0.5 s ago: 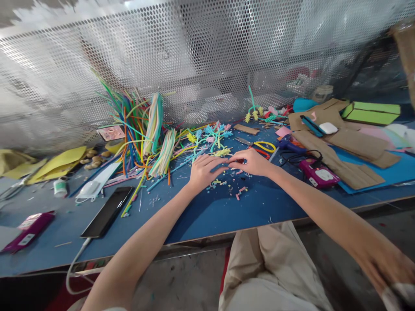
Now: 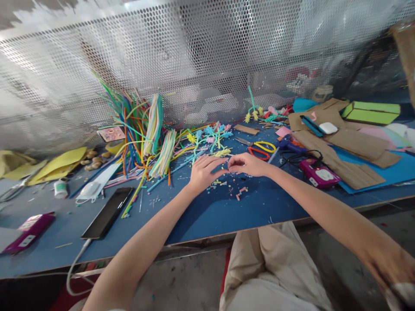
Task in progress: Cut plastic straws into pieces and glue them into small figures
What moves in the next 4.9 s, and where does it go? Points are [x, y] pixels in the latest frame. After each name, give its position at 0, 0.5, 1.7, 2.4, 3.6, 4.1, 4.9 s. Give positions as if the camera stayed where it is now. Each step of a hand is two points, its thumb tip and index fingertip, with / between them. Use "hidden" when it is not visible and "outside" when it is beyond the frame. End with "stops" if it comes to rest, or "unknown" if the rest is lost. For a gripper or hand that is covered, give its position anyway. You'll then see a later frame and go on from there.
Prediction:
left hand: [227, 172]/[226, 161] [229, 173]/[227, 157] [230, 182]/[231, 155] [230, 177]/[222, 150] [229, 178]/[218, 148] stops
right hand: [229, 171]/[229, 171] [232, 157]/[234, 160] [235, 156]/[236, 157] [233, 163]/[234, 162] [232, 170]/[236, 168] [230, 176]/[234, 170] [230, 175]/[232, 170]

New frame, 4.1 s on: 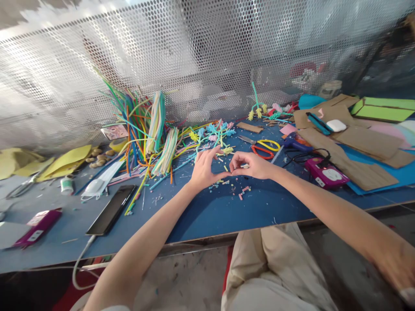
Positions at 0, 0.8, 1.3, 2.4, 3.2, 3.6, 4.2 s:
right hand: [233, 175]/[237, 169] [233, 173]/[235, 168] [236, 175]/[241, 167] [235, 170]/[243, 161] [233, 172]/[235, 161] [233, 173]/[237, 162] [236, 163]/[243, 158]

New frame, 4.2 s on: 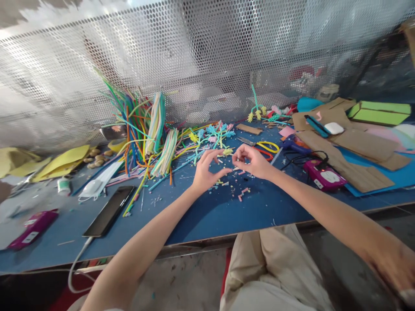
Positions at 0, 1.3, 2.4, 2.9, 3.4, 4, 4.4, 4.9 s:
left hand: [231, 172]/[223, 151] [231, 172]/[233, 158] [226, 163]/[226, 166] [229, 168]/[227, 168] [230, 172]/[228, 169] [228, 173]/[230, 169] [225, 168]/[229, 168] [227, 166]/[227, 166]
right hand: [236, 164]/[242, 160] [238, 159]/[246, 160] [233, 166]/[228, 163] [232, 170]/[224, 166] [233, 172]/[229, 173] [236, 171]/[233, 174] [236, 169]/[234, 170] [235, 166]/[235, 166]

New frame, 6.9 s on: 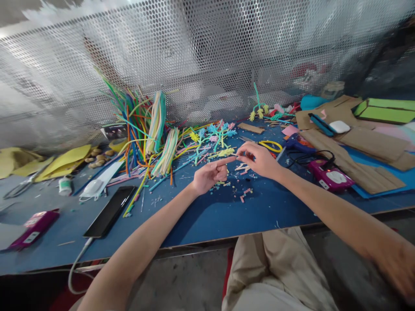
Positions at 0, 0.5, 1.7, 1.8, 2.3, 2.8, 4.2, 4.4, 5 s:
left hand: [218, 165]/[236, 159] [219, 167]/[236, 160] [217, 164]/[237, 160] [218, 165]/[237, 160] [214, 158]/[237, 158] [212, 157]/[237, 162] [216, 163]/[239, 164] stops

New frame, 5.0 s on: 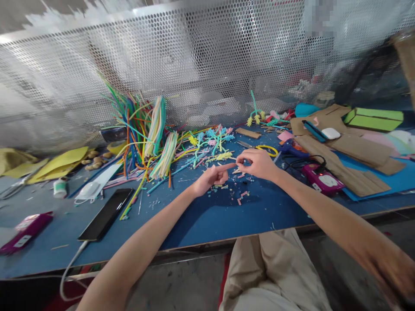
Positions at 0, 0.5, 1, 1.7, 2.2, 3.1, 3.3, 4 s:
left hand: [215, 165]/[236, 166] [215, 164]/[236, 165] [214, 165]/[235, 164] [223, 177]/[235, 159] [228, 183]/[237, 160] [229, 187]/[236, 160] stops

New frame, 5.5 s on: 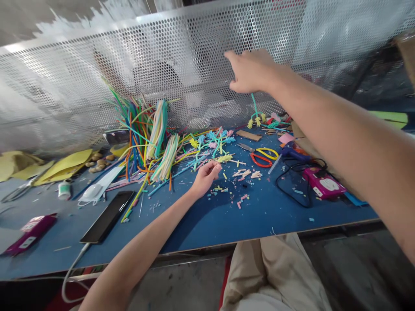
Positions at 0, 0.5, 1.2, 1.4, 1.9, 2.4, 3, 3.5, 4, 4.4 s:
left hand: [220, 166]/[218, 172] [228, 174]/[228, 175] [211, 162]/[233, 163] [216, 167]/[235, 162] [224, 179]/[235, 162] [224, 177]/[235, 162] [225, 179]/[237, 163] [223, 175]/[233, 161] [228, 175]/[230, 174] [231, 179]/[229, 178]
right hand: [221, 84]/[228, 67] [246, 148]/[246, 144] [238, 165]/[237, 164] [238, 164]/[237, 164] [240, 164]/[239, 165] [239, 163]/[239, 163] [240, 163]/[240, 165] [240, 162]/[242, 164] [243, 162]/[243, 160] [245, 166]/[243, 165]

